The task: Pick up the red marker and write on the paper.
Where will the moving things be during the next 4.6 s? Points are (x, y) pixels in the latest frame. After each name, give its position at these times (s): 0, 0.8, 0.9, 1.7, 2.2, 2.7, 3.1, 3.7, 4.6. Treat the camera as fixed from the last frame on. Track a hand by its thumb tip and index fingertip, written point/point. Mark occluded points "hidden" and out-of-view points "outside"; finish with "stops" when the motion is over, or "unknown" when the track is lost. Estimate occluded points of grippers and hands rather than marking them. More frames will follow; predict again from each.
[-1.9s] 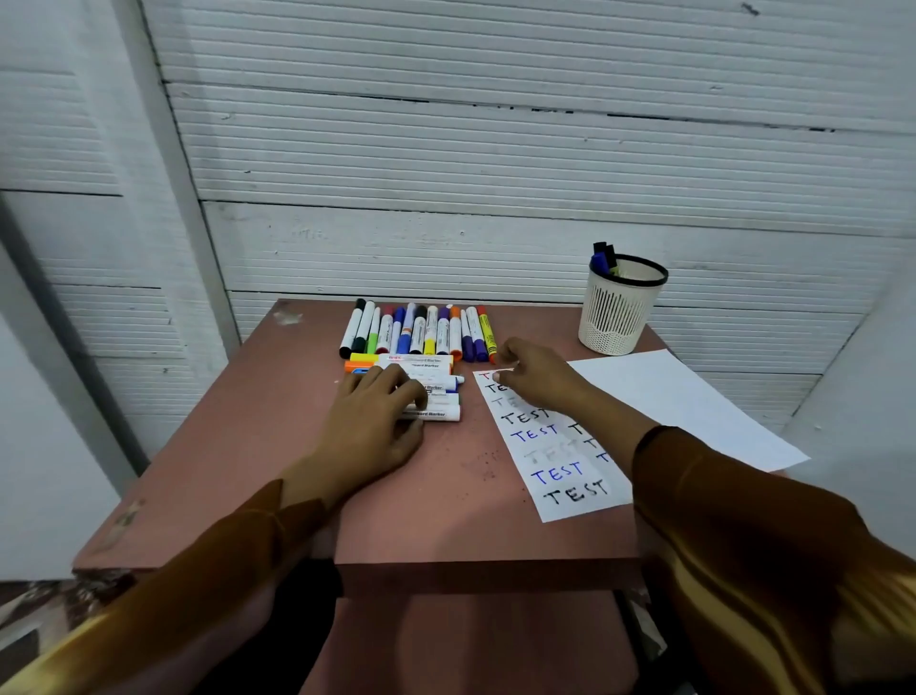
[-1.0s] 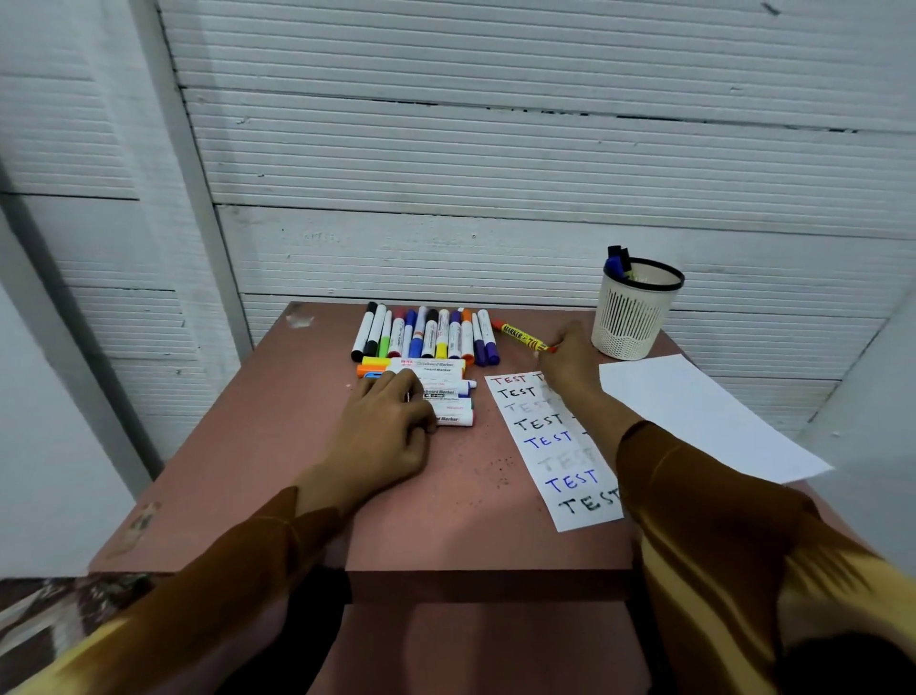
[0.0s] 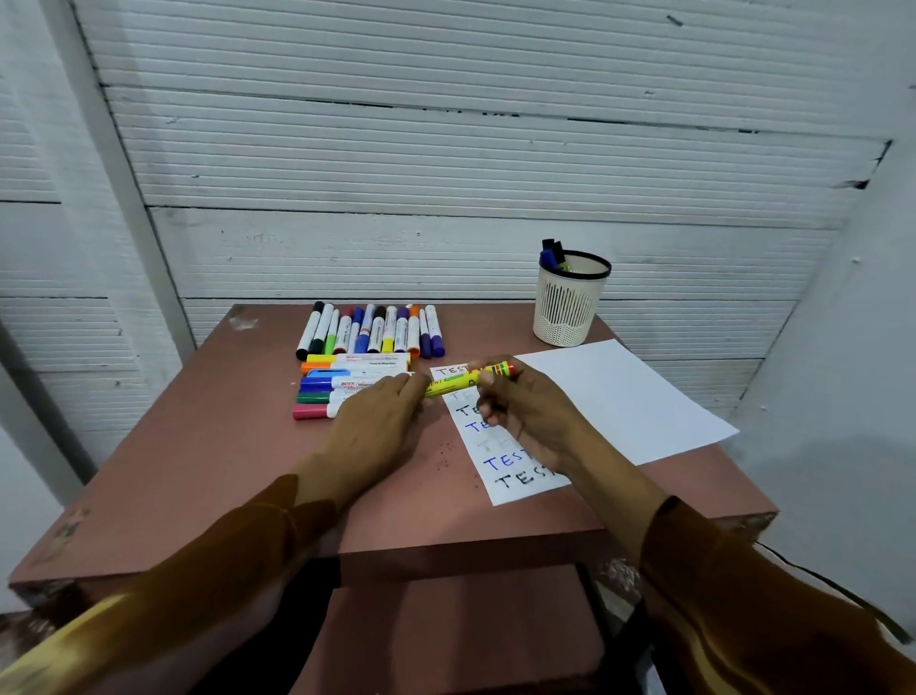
yellow-barrelled red marker: (461, 381) (542, 355) (589, 355) (618, 396) (613, 399) (608, 401) (615, 397) (612, 400) (620, 397)
left hand: (425, 396)/(426, 368) (490, 393)/(468, 348) (497, 423)/(486, 377) (491, 446)/(486, 414) stops
right hand: (475, 376)/(471, 371) (551, 341)/(534, 345) (576, 341)/(577, 336) (566, 423)/(580, 417) (561, 428)/(576, 426) (558, 431)/(574, 429) (565, 423)/(585, 426) (564, 424)/(590, 428) (571, 420)/(592, 425)

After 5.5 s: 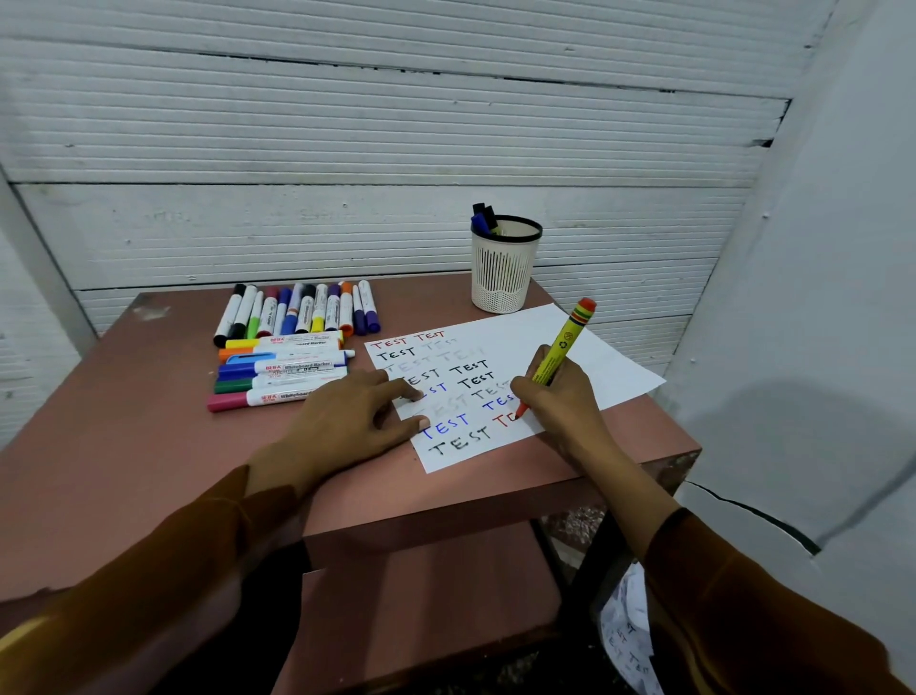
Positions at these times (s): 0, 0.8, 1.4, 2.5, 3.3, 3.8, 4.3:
yellow-barrelled red marker: (558, 353) (575, 343) (568, 348) (571, 349) (592, 345) (502, 337) (468, 346)
left hand: (425, 417)/(423, 388) (426, 417)/(423, 389) (425, 417)/(423, 387) (426, 416)/(423, 387) (416, 405)/(419, 381) (374, 377)/(393, 344) (391, 371)/(389, 350)
right hand: (515, 384)/(538, 384) (529, 368)/(546, 372) (523, 372)/(543, 378) (525, 371)/(546, 377) (539, 365)/(555, 361) (480, 332)/(485, 336) (450, 342)/(475, 329)

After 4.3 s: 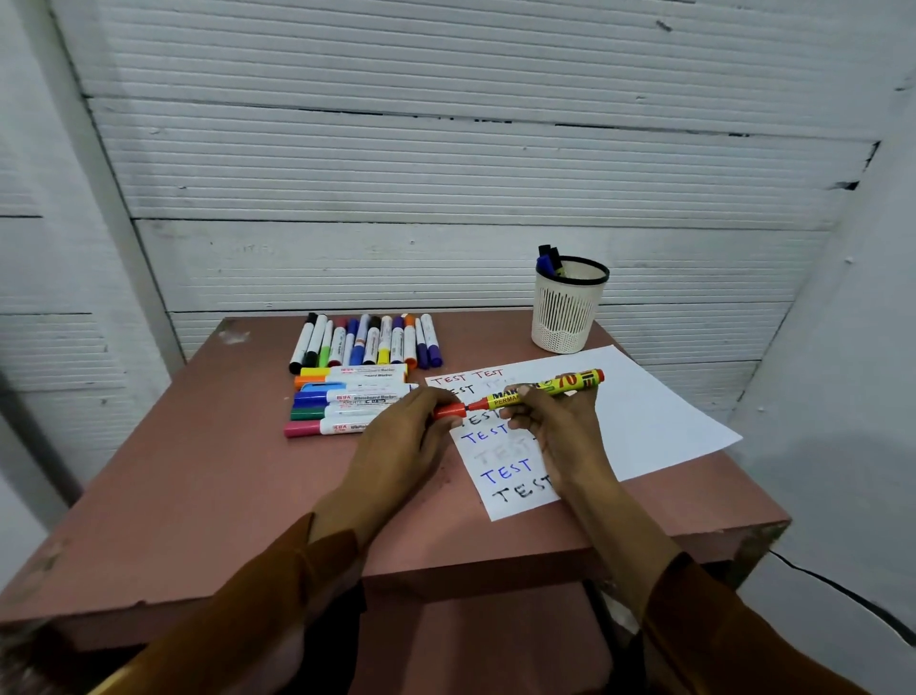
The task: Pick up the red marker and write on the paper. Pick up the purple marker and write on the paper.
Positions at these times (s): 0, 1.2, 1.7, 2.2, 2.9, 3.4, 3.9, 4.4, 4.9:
yellow-barrelled red marker: (535, 390) (448, 412) (448, 414) (451, 399) (564, 233) (569, 250) (548, 263) stops
left hand: (459, 410)/(456, 388) (391, 362)/(409, 385) (408, 368)/(418, 395) (419, 367)/(428, 381) (379, 372)/(369, 372) (380, 374)/(372, 374) (382, 372)/(374, 376) stops
right hand: (518, 385)/(545, 373) (461, 421)/(460, 407) (456, 414)/(472, 426) (461, 397)/(464, 406) (564, 238)/(563, 232) (577, 262)/(583, 259) (471, 350)/(467, 349) (449, 346)/(435, 340) (463, 350)/(469, 347)

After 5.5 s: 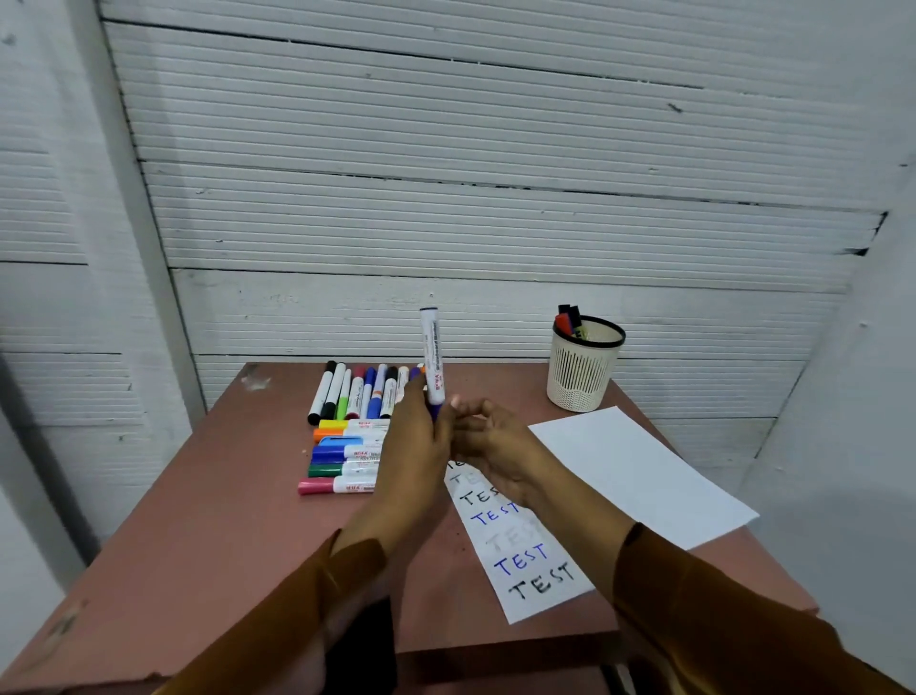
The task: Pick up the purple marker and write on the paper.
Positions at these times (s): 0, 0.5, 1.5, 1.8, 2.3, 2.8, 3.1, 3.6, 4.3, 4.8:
thick white marker with purple cap: (432, 361) (508, 395) (565, 398) (568, 410) (560, 412) (565, 411) (557, 412) (569, 407) (541, 419) (492, 408)
white paper sheet with TEST writing: (594, 494) (594, 494) (584, 523) stops
left hand: (452, 391)/(442, 374) (486, 417)/(495, 394) (512, 473)/(514, 463) (511, 474)/(514, 463) (513, 474)/(513, 465) (514, 473)/(514, 461) (513, 473)/(513, 463) (481, 465)/(498, 439) (485, 445)/(487, 431) (443, 387)/(449, 391)
right hand: (443, 437)/(455, 415) (491, 402)/(464, 382) (534, 409)/(540, 404) (534, 422)/(547, 426) (530, 425)/(542, 430) (537, 422)/(552, 424) (526, 427)/(537, 433) (532, 411)/(550, 411) (554, 405)/(533, 411) (506, 415)/(527, 407)

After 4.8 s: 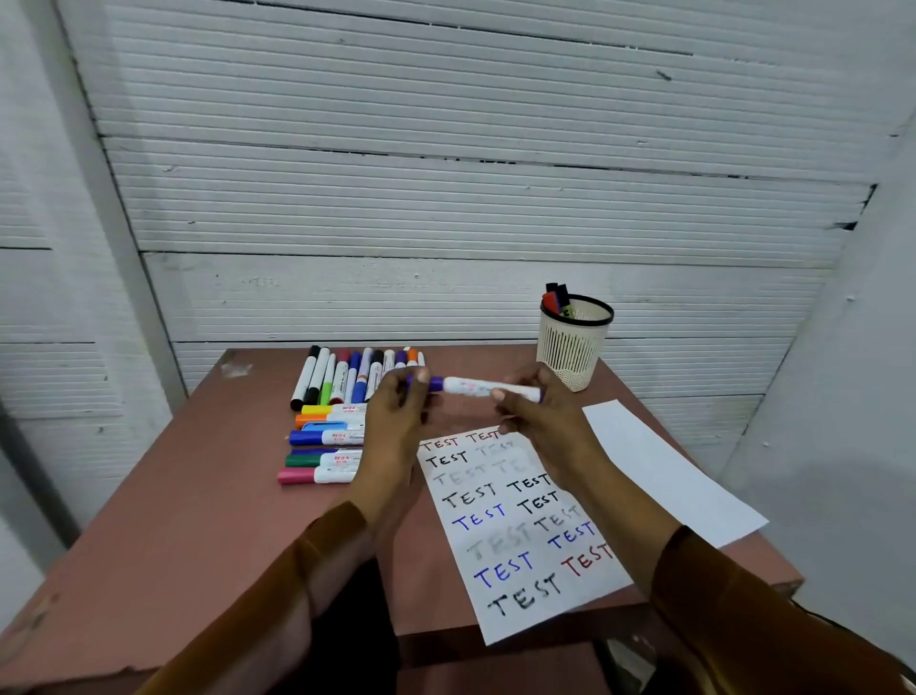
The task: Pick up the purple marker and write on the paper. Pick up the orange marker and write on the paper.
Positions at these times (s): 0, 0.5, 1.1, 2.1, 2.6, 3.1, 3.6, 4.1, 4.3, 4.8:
thick white marker with purple cap: (477, 388) (399, 424) (372, 445) (407, 427) (417, 435) (332, 475) (326, 487) stops
slim white marker with purple cap: (421, 360) (421, 360) (421, 360) (421, 360) (421, 360) (421, 360) (421, 360) (421, 360) (422, 383) (472, 367)
white marker with pink cap: (325, 474) (325, 474) (325, 474) (285, 486) (326, 484) (289, 482) stops
left hand: (426, 368)/(433, 373) (365, 397)/(379, 406) (324, 409)/(318, 397) (320, 491)/(339, 436) (339, 466)/(350, 416) (341, 448)/(351, 401) (370, 439)/(389, 404) (373, 439)/(391, 409) (374, 440)/(391, 411) (414, 424)/(412, 416)
right hand: (491, 395)/(513, 387) (390, 418)/(400, 393) (389, 460)/(384, 442) (427, 451)/(428, 435) (444, 454)/(441, 434) (381, 486)/(386, 467) (484, 436)/(482, 426) (441, 405)/(426, 385) (446, 398)/(437, 389) (470, 399)/(482, 375)

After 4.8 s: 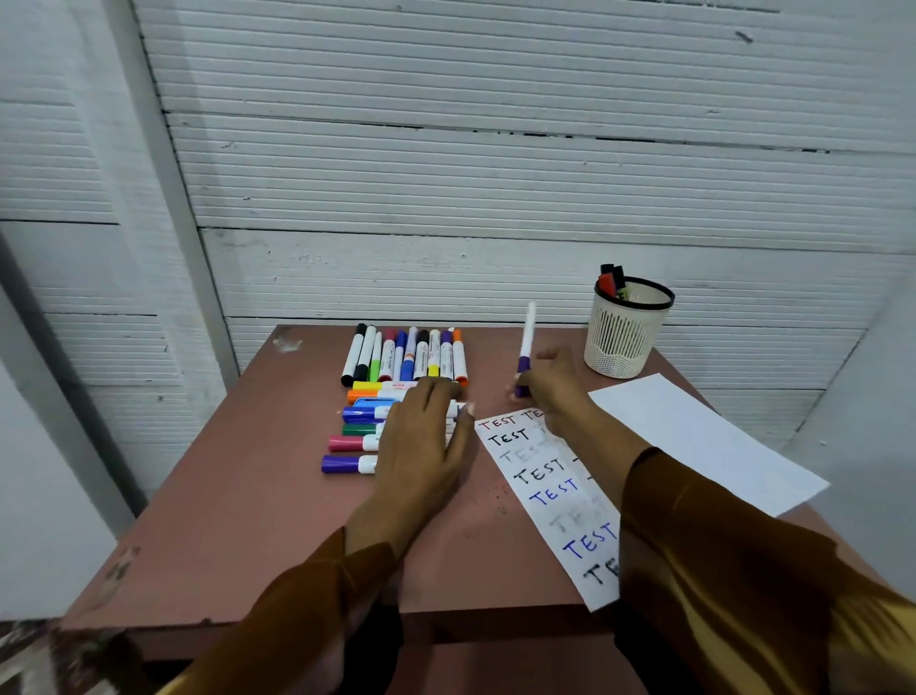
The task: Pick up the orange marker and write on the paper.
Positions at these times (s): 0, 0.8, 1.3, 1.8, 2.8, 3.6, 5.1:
slim white marker with purple cap: (527, 348) (542, 382) (564, 377) (587, 370) (618, 371) (605, 375) (564, 410)
left hand: (470, 402)/(466, 396) (500, 424)/(500, 381) (536, 393)/(522, 390) (558, 395)/(547, 378) (569, 452)/(564, 429) (567, 454)/(562, 434) (508, 388)/(506, 416)
right hand: (519, 381)/(533, 357) (503, 391)/(502, 395) (529, 382)/(531, 394) (549, 377)/(549, 385) (579, 392)/(585, 385) (575, 392)/(582, 391) (560, 402)/(573, 399)

